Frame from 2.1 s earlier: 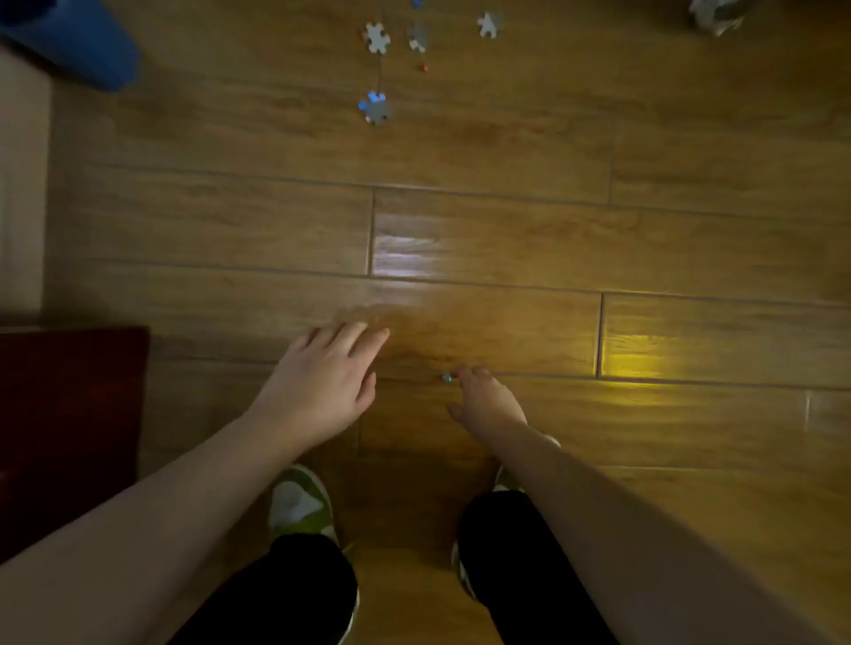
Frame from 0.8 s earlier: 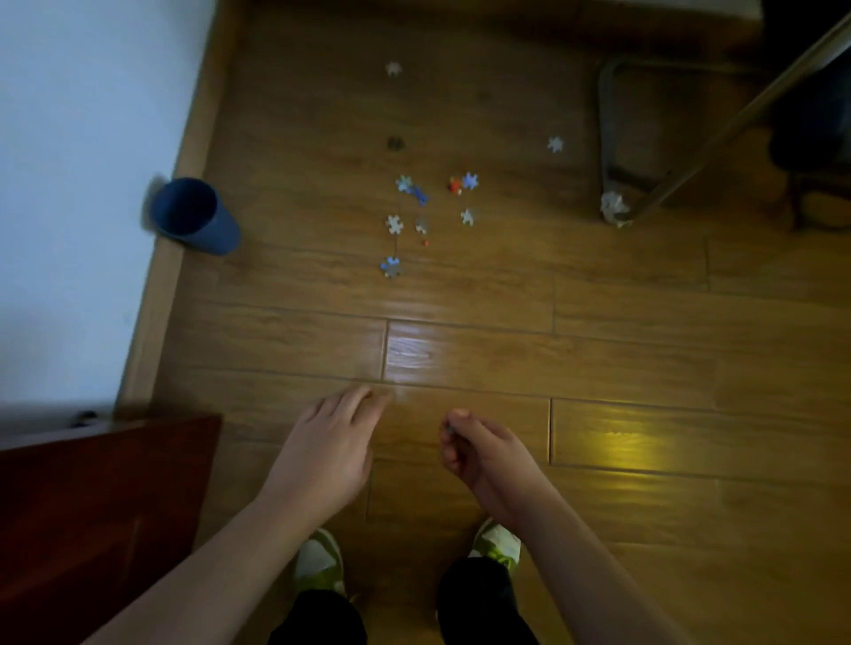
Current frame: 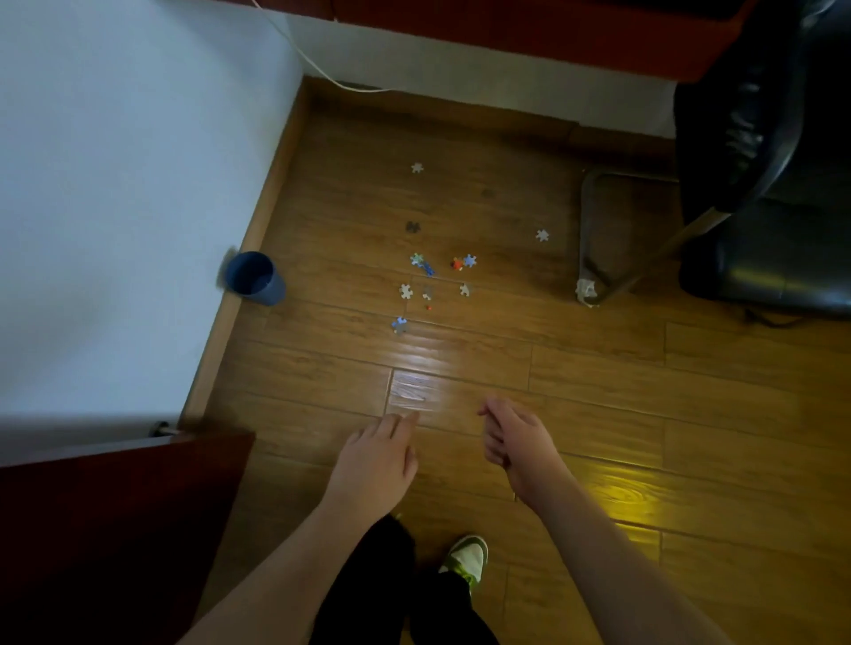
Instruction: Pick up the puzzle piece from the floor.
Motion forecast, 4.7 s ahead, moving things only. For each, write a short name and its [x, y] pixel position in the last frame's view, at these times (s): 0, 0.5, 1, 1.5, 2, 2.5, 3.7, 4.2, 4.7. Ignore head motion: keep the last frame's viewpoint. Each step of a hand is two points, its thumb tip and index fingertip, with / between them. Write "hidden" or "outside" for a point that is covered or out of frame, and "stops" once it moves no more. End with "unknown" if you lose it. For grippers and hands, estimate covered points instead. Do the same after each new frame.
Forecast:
blue and grey puzzle piece: [399, 323] [399, 323] [399, 323] [399, 323] [404, 322] [402, 301] [406, 303] [405, 302] [399, 300]
left hand: [416, 436]/[418, 398] [392, 340]/[394, 313] [410, 311]/[407, 302] [412, 331]/[399, 313] [410, 327]/[404, 316] [409, 300]/[405, 299] [412, 302]/[403, 290] [411, 298]/[405, 298] [405, 296]/[399, 297]
right hand: [487, 401]/[480, 416] [464, 304]/[446, 318] [450, 282]/[446, 297] [427, 308]/[433, 303] [430, 307]/[435, 307] [441, 299]/[440, 304] [457, 283]/[449, 283] [452, 274]/[452, 260] [450, 277]/[451, 272]

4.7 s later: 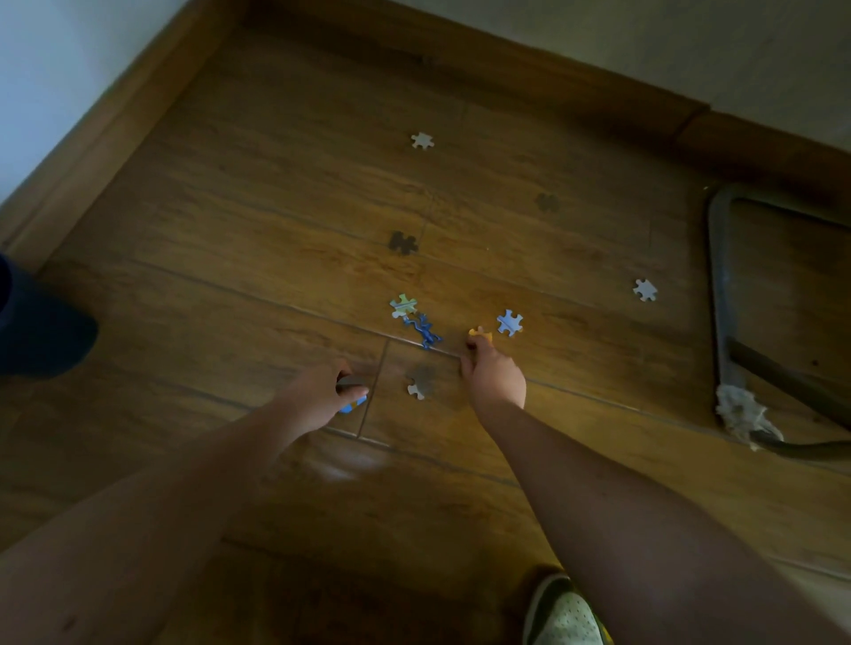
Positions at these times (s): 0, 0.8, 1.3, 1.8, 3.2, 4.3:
blue and grey puzzle piece: [351, 394] [386, 392] [415, 383] [420, 392] [396, 317] [433, 339]
blue toy figure: [423, 328] [423, 328] [423, 328] [423, 328] [442, 355] [524, 379]
small red-orange toy: [487, 334] [490, 345] [478, 354] [493, 358] hidden hidden
left hand: [365, 387]/[353, 387] [401, 386]/[402, 369] [422, 390]/[417, 360] [426, 395]/[419, 363] [401, 322]/[384, 322] [433, 340]/[421, 321]
right hand: [468, 352]/[469, 340] [488, 344]/[496, 349] [466, 359]/[485, 347] [482, 344]/[491, 354] [434, 355]/[443, 363] [508, 372]/[512, 373]

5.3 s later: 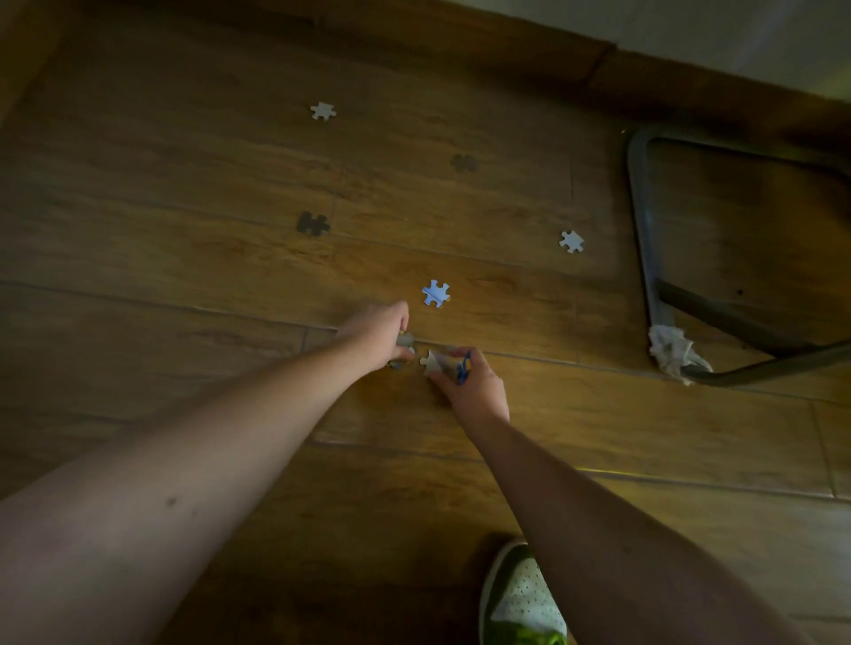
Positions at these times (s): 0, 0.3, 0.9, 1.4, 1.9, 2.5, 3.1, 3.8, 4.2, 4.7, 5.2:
blue and grey puzzle piece: [402, 348] [389, 350] [385, 349] [394, 346] [386, 312] [335, 250] [248, 242] [238, 199] [324, 248] [324, 294] [348, 303]
white and grey puzzle piece: [433, 363] [433, 363] [413, 371] hidden hidden hidden hidden hidden hidden hidden hidden
blue toy figure: [463, 368] [457, 362] [454, 362] [450, 346] [439, 330] [444, 208] [447, 242] [457, 201] [453, 265] [451, 275] [453, 281]
left hand: [415, 354]/[401, 329] [398, 337]/[404, 319] [386, 336]/[401, 338] [415, 345]/[419, 342] [394, 298]/[402, 287] [339, 232]/[345, 228] [251, 251]/[268, 233] [246, 198]/[259, 178] [336, 250]/[336, 246] [333, 290]/[336, 286] [355, 298]/[358, 293]
right hand: [435, 367]/[451, 355] [434, 370]/[449, 353] [430, 363]/[433, 370] [427, 344]/[425, 355] [419, 322]/[414, 333] [417, 223]/[449, 258] [429, 269]/[461, 294] [438, 232]/[461, 257] [433, 285]/[446, 280] [424, 300]/[448, 293] [432, 293]/[444, 298]

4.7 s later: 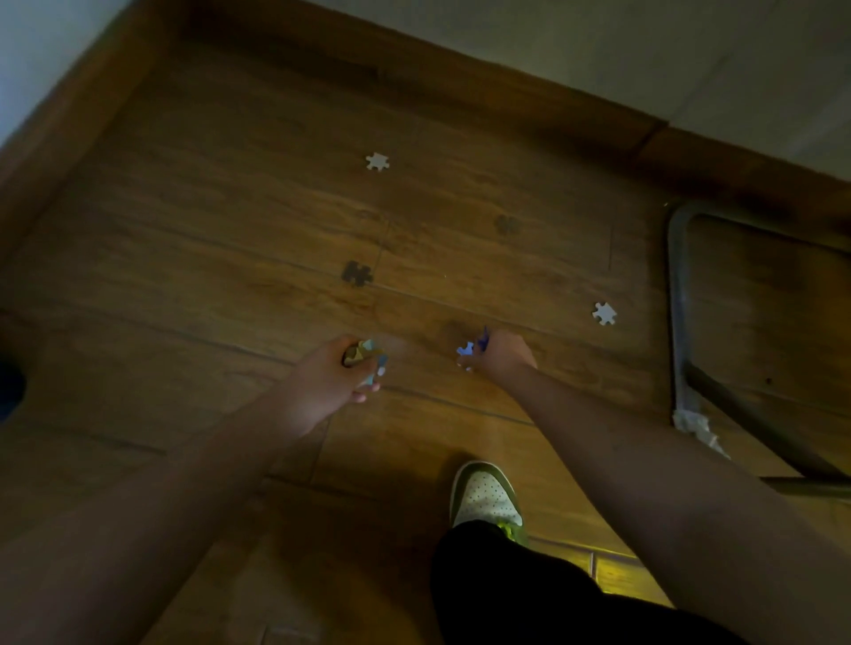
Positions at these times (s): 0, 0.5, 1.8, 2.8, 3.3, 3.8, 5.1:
blue and grey puzzle piece: [366, 360] [386, 367] [435, 327] [393, 325] [392, 235] [395, 171] [509, 314]
blue toy figure: [484, 340] [485, 346] [619, 314] [593, 307] [568, 302] [573, 303] [547, 290]
white puzzle piece: [604, 313] [604, 313] [605, 310] [574, 330] [543, 318] [546, 320] [514, 308]
left hand: [375, 357]/[379, 353] [394, 364]/[397, 358] [439, 316]/[450, 311] [402, 324]/[400, 324] [398, 236]/[395, 237] [401, 166]/[381, 151] [520, 281]/[526, 300]
right hand: [455, 361]/[479, 356] [463, 355]/[474, 360] [596, 310]/[610, 310] [562, 320]/[579, 324] [544, 296]/[555, 321] [551, 295]/[552, 328] [526, 294]/[524, 303]

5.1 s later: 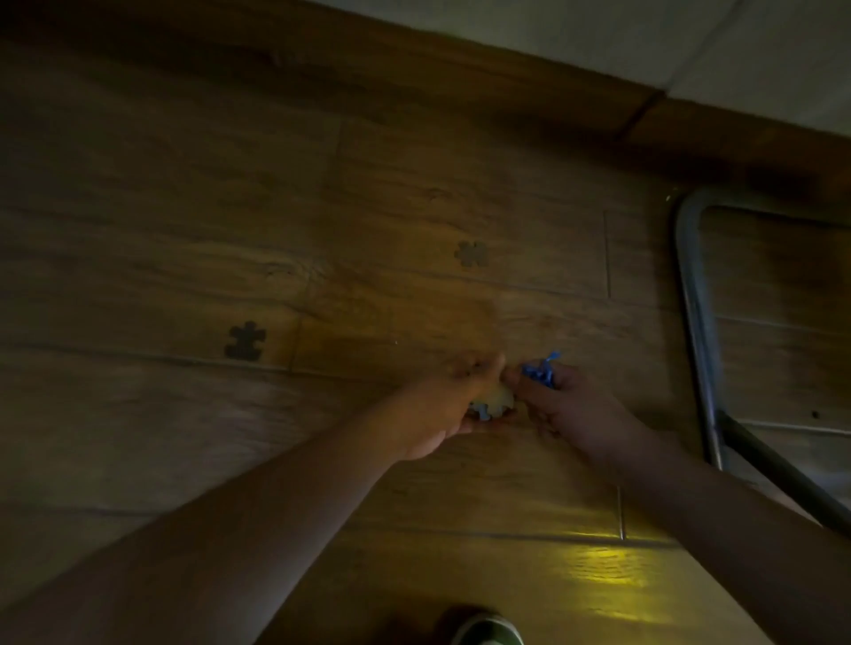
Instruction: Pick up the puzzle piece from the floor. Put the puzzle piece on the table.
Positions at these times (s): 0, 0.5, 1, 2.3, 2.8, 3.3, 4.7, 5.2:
blue and grey puzzle piece: [489, 403] [326, 496] [227, 524] hidden hidden hidden hidden hidden
blue toy figure: [540, 371] [494, 400] [391, 437] hidden hidden hidden hidden hidden
left hand: [499, 357]/[510, 375] [332, 483]/[343, 468] [241, 513]/[246, 492] unknown
right hand: [510, 375]/[509, 394] [464, 395]/[464, 426] [358, 437]/[353, 468] unknown

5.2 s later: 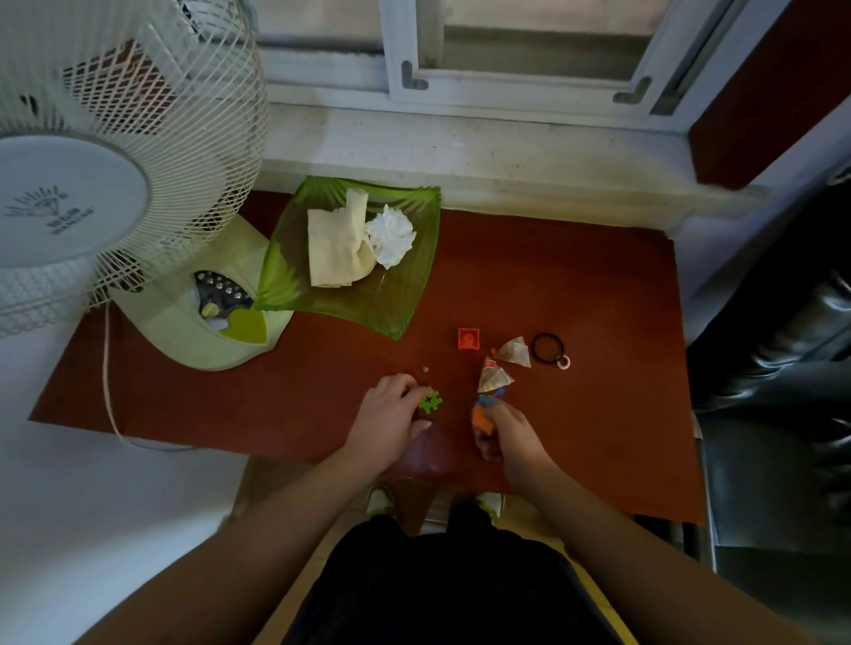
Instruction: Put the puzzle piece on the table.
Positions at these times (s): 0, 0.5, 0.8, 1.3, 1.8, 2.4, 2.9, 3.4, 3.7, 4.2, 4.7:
blue toy figure: [489, 399] [514, 407] [526, 407] [506, 401] [535, 396] [551, 393] [554, 390] [538, 391] [529, 393] hidden hidden
orange building block: [481, 419] [501, 435] [505, 423] [501, 410] [512, 414] [529, 412] [530, 408] [520, 400] [508, 393] [515, 415] [524, 412]
green gear-shaped toy piece: [429, 402] [430, 400] [461, 402] [491, 422] [517, 435] [532, 434] [534, 427] [521, 415] [519, 422] [517, 434] [527, 433]
left hand: [427, 426]/[430, 392] [434, 414]/[431, 386] [464, 415]/[458, 389] [493, 443]/[491, 401] [408, 399]/[404, 381] [421, 371]/[424, 366] [409, 359]/[418, 355] [508, 414]/[507, 404] [518, 422]/[518, 413] [402, 398]/[398, 382] [389, 427]/[387, 392]
right hand: [483, 407]/[476, 418] [488, 410]/[487, 417] [499, 401]/[493, 408] [500, 388]/[480, 393] [505, 389]/[505, 403] [521, 386]/[518, 398] [523, 385]/[521, 395] [514, 386]/[504, 387] [508, 386]/[502, 394] [507, 397]/[504, 403] [522, 395]/[516, 401]

